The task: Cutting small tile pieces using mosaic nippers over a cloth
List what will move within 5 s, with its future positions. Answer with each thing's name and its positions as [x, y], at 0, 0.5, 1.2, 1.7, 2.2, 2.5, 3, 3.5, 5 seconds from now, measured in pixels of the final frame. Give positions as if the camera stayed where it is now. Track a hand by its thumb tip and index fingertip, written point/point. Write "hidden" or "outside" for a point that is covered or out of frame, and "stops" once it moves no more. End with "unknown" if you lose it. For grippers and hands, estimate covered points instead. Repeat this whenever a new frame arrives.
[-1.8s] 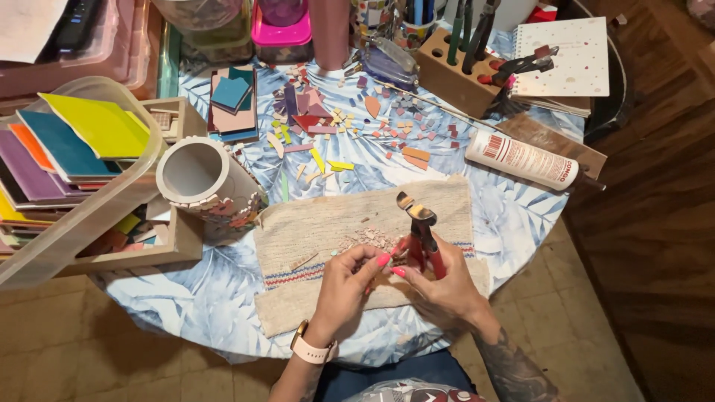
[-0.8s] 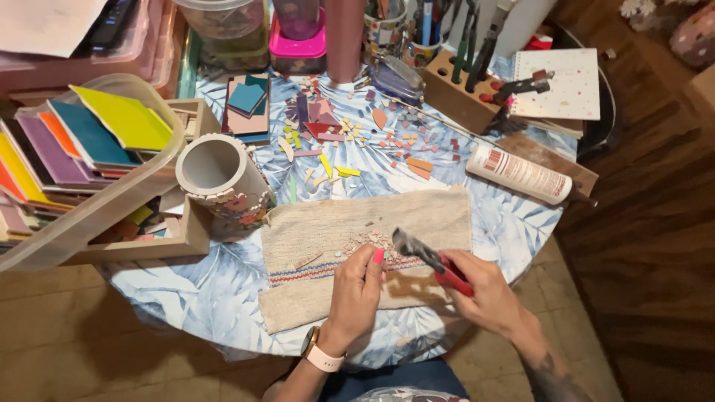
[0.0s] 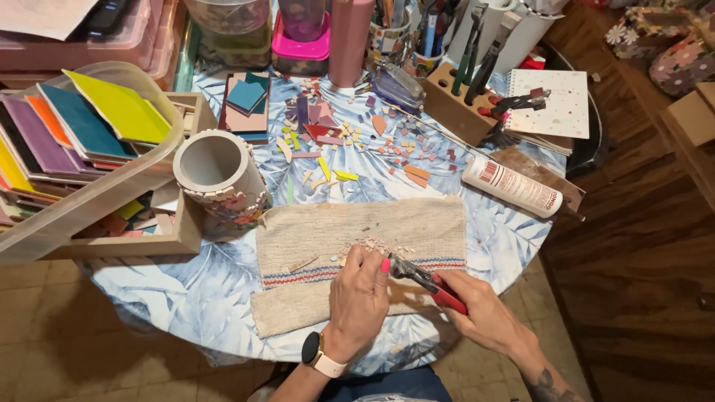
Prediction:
red-handled mosaic nippers: [426, 283] [427, 282] [425, 281] [432, 284] [435, 285] [433, 283] [436, 284] [440, 284] [442, 280]
small trimmed tile piece: [391, 261] [391, 261] [391, 261] [397, 265] [396, 271] [396, 267] [400, 269] [406, 269] [405, 264]
left hand: [386, 262]/[378, 274] [384, 262]/[377, 275] [385, 260]/[380, 277] [391, 263]/[381, 280] [392, 269]/[379, 283] [392, 266]/[378, 285] [396, 267]/[383, 288] [402, 266]/[386, 286] [401, 262]/[384, 282]
right hand: [447, 304]/[433, 277] [448, 300]/[435, 278] [446, 304]/[432, 279] [444, 303]/[435, 277] [457, 303]/[441, 280] [449, 299]/[438, 277] [458, 302]/[443, 282] [461, 298]/[443, 282] [463, 299]/[448, 278]

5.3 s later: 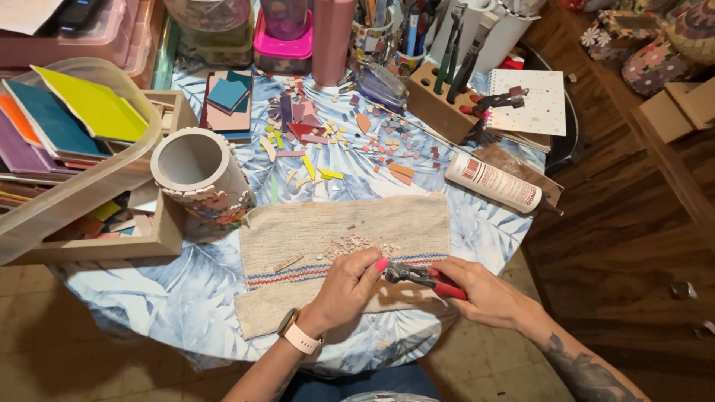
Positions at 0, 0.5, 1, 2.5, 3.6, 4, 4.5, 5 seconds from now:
left hand: [384, 261]/[367, 282] [381, 261]/[374, 279] [380, 265]/[383, 275] [381, 266]/[392, 272] [379, 265]/[362, 283] stops
right hand: [444, 292]/[432, 277] [447, 297]/[422, 272] [449, 297]/[423, 269] [448, 296]/[422, 276] [439, 299]/[424, 278] [433, 304]/[420, 279] [441, 309]/[423, 283] [440, 308]/[422, 282]

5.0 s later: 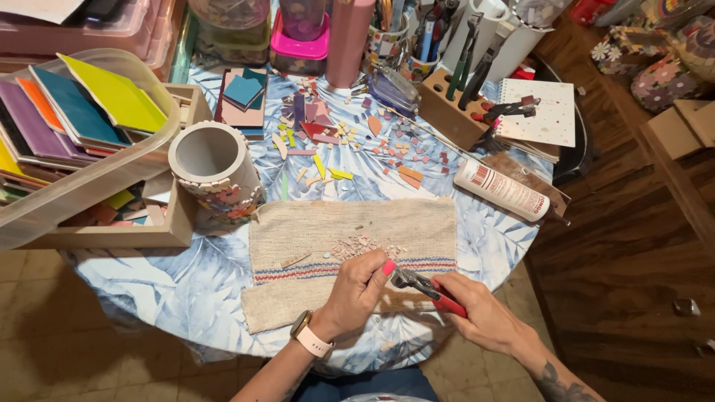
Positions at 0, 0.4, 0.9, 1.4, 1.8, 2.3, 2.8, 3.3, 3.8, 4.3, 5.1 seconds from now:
red-handled mosaic nippers: [429, 289] [430, 289] [430, 248] [422, 246] stops
small trimmed tile piece: [394, 266] [395, 267] hidden hidden hidden [355, 178] [351, 181] stops
left hand: [389, 264]/[374, 284] [391, 265]/[373, 284] [392, 266]/[383, 292] [389, 258]/[397, 277] [353, 210]/[354, 222] [340, 189]/[336, 181] stops
right hand: [446, 310]/[429, 284] [449, 309]/[435, 293] [430, 274]/[450, 245] [407, 275]/[401, 251] [367, 198]/[359, 195] [362, 181]/[354, 175] [357, 186]/[356, 178] stops

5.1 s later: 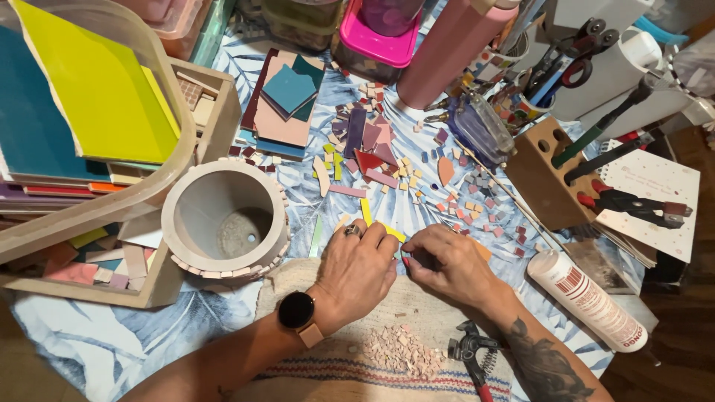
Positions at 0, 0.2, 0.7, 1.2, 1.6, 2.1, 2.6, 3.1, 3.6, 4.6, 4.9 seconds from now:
red-handled mosaic nippers: [473, 356] [473, 356] [473, 356] [473, 356] [473, 356] [473, 356] [473, 356] [473, 356] [558, 362] [483, 368] [491, 363]
mint green tile strip with beige back: [320, 364] [320, 364] [320, 364] [320, 364] [320, 364] [320, 364] [320, 364] [320, 364] [320, 364] [344, 387] outside
left hand: [393, 264]/[389, 255] [392, 263]/[390, 254] [393, 263]/[391, 252] [393, 264]/[390, 253] [393, 263]/[391, 253] [394, 263]/[392, 253] [400, 268]/[398, 253] outside outside [325, 391]/[324, 391] outside
right hand: [408, 260]/[409, 251] [408, 262]/[410, 250] [408, 261]/[407, 251] [406, 262]/[407, 250] [406, 261]/[408, 251] [406, 261]/[408, 251] [415, 261]/[417, 244] outside [575, 401]/[578, 395] outside outside/[487, 373]

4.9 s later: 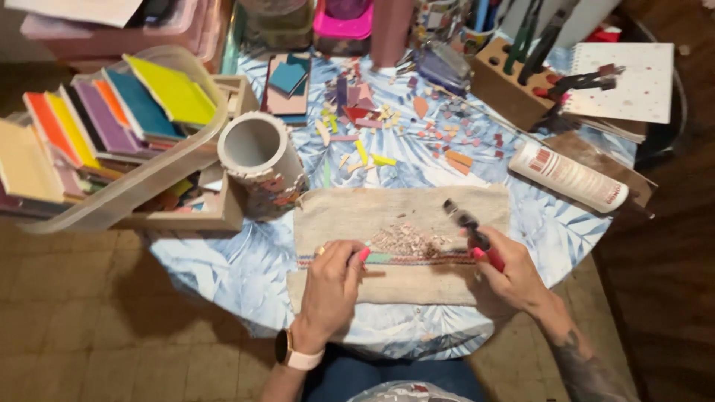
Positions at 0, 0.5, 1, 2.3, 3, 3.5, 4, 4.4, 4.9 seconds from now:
red-handled mosaic nippers: [474, 232] [434, 254] [434, 254] [428, 239] stops
mint green tile strip with beige back: [378, 257] [390, 259] [389, 259] [379, 234] [379, 240] stops
left hand: [362, 253]/[365, 254] [380, 252]/[381, 256] [380, 253]/[381, 256] [377, 244]/[382, 224] [375, 242]/[373, 250] [375, 241]/[370, 245] stops
right hand: [475, 256]/[465, 233] [463, 263]/[451, 250] [463, 264]/[452, 256] [468, 261]/[464, 258] [467, 263]/[459, 259] stops

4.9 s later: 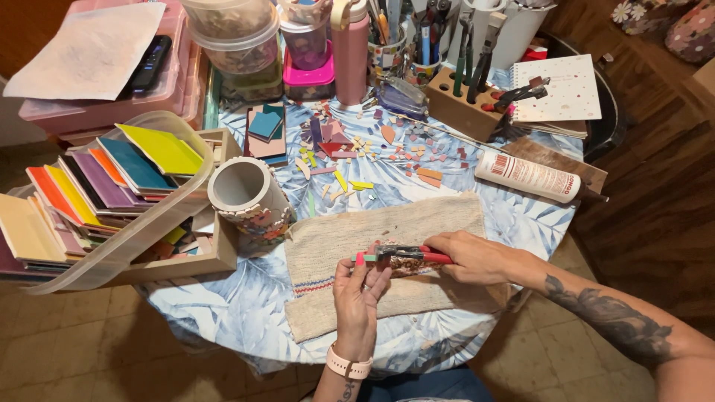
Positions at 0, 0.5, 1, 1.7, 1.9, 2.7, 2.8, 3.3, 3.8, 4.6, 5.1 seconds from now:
red-handled mosaic nippers: [411, 252] [411, 252] [412, 243] [473, 262] [492, 270] [438, 244] [435, 241] [436, 237] [394, 203] [391, 204] [389, 216]
mint green tile strip with beige back: [368, 258] [369, 256] [353, 267] [331, 282] [331, 282] [331, 282] [331, 282] [331, 282] hidden hidden hidden
left hand: [360, 261]/[356, 263] [361, 258]/[370, 241] [356, 258]/[366, 248] outside/[374, 388] [371, 398]/[376, 389] [404, 284]/[409, 272] [401, 280]/[408, 272] [401, 276]/[406, 267] [366, 218]/[373, 225] [378, 234]/[382, 239] [347, 226]/[351, 237]
right hand: [446, 264]/[440, 263] [440, 260]/[439, 261] [444, 260]/[432, 253] [470, 299]/[455, 288] [481, 308]/[467, 294] [413, 285]/[413, 271] [410, 282]/[410, 267] [407, 279]/[408, 266] [394, 228]/[388, 210] [379, 230]/[381, 218] [416, 228]/[401, 219]

